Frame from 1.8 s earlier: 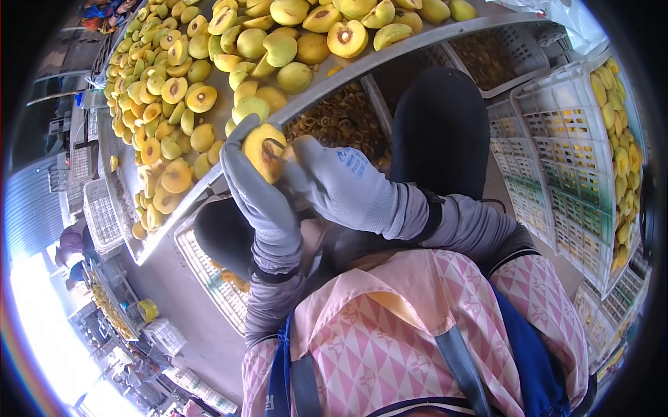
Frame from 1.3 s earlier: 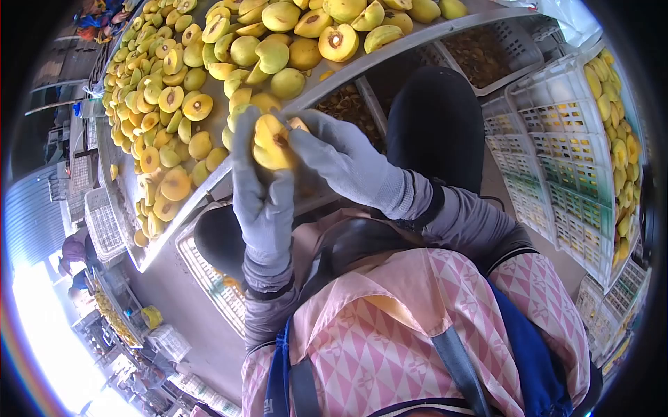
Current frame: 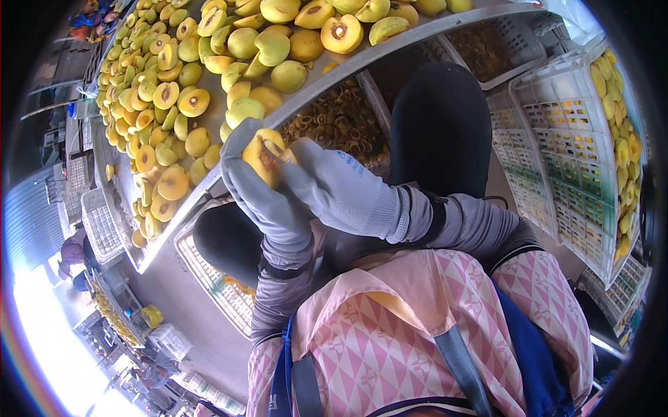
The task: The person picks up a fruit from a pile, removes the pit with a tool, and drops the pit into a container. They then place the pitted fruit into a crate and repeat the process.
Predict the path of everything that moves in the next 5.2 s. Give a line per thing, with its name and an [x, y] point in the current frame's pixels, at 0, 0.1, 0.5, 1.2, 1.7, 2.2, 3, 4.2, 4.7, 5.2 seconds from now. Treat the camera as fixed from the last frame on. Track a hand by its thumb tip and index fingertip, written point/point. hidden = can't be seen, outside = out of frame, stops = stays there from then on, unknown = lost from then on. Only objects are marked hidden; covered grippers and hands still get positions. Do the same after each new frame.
wooden-handled pitting tool: [285, 155] [286, 162] [286, 169] [304, 193] [294, 181] [292, 184] [290, 179] [299, 153] [310, 174] [307, 154]
yellow peach half: [264, 156] [267, 155] [270, 158] [279, 162] [283, 168] [281, 167] [272, 172] [286, 180] hidden hidden
green-skinned peach half: [245, 112] [245, 112] [245, 112] [245, 112] [245, 112] [245, 112] [245, 112] [245, 112] [245, 112] [230, 116]
left hand: [290, 145]/[249, 127] [292, 146]/[254, 125] [274, 156]/[251, 138] [246, 155]/[271, 134] [264, 164]/[275, 141] [253, 161]/[266, 148] [229, 164]/[266, 140] [274, 179]/[259, 158] [174, 254]/[163, 246] [241, 123]/[216, 97]
right hand: [289, 186]/[288, 163] [290, 191]/[289, 169] [290, 189]/[296, 179] [288, 189]/[302, 205] [292, 188]/[286, 187] [295, 189]/[296, 188] [303, 197]/[304, 173] [297, 170]/[297, 142] [315, 192]/[324, 170] [306, 178]/[317, 154]

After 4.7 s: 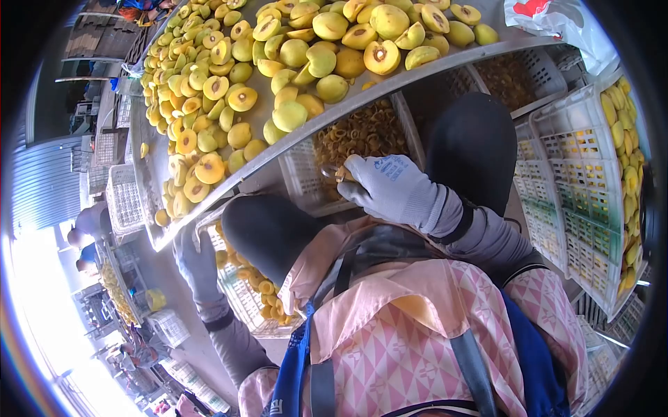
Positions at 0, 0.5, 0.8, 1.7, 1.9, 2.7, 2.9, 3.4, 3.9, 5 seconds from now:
wooden-handled pitting tool: [342, 174] [343, 154] [332, 156] [334, 157] [331, 150] [321, 160] [324, 153] [325, 163] stops
green-skinned peach half: [289, 116] [278, 114] [267, 132] hidden hidden hidden hidden hidden hidden hidden
yellow peach half: [242, 99] [242, 99] [242, 99] [247, 96] [250, 108] [299, 156] [303, 153] [314, 152] [315, 157] [322, 152]
left hand: [200, 231]/[191, 221] [287, 121]/[267, 96] [270, 149]/[245, 112] [254, 101]/[239, 85] [255, 111]/[243, 100] [281, 147]/[286, 126] [275, 144]/[292, 122] [300, 146]/[302, 130] [292, 141]/[309, 141] [287, 142]/[304, 133]
right hand: [345, 190]/[355, 172] [340, 174]/[351, 155] [329, 175]/[338, 153] [330, 175]/[338, 150] [328, 171]/[335, 146] [322, 182]/[326, 161] [324, 175]/[330, 157] [325, 189]/[328, 167] [324, 188]/[334, 175] [335, 193]/[339, 173]

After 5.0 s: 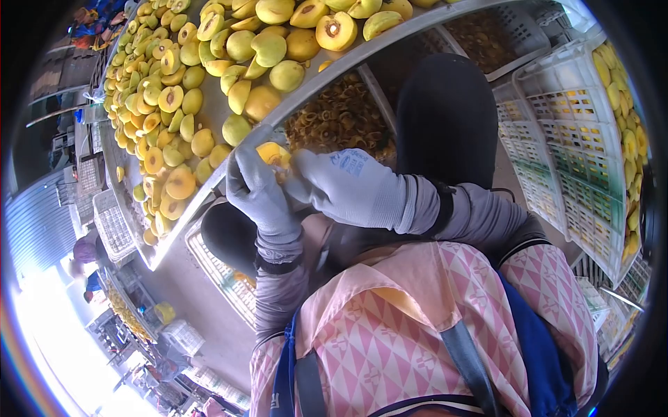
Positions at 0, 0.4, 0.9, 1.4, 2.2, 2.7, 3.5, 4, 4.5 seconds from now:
wooden-handled pitting tool: [286, 170] [290, 177] [292, 202] [301, 176] [278, 157] [273, 159] [283, 163] [276, 178] [305, 184]
yellow peach half: [273, 157] [279, 161] [274, 175] [190, 258] hidden hidden hidden hidden hidden
yellow peach half: [187, 127] [187, 127] [187, 127] [187, 127] [191, 131] [248, 166] [262, 166] [264, 162] [213, 219]
left hand: [238, 151]/[258, 136] [246, 154]/[268, 135] [240, 160]/[267, 149] [163, 255]/[180, 240] [187, 128]/[187, 111] [261, 152]/[237, 138] [216, 158]/[251, 140] [222, 149]/[262, 136] [207, 208]/[200, 195]
right hand: [301, 195]/[302, 173] [291, 197]/[299, 187] [286, 201]/[306, 217] [299, 194]/[298, 164] [281, 177]/[287, 158] [285, 179]/[280, 152] [281, 186]/[281, 168] [273, 183]/[283, 201] [296, 170]/[306, 192]

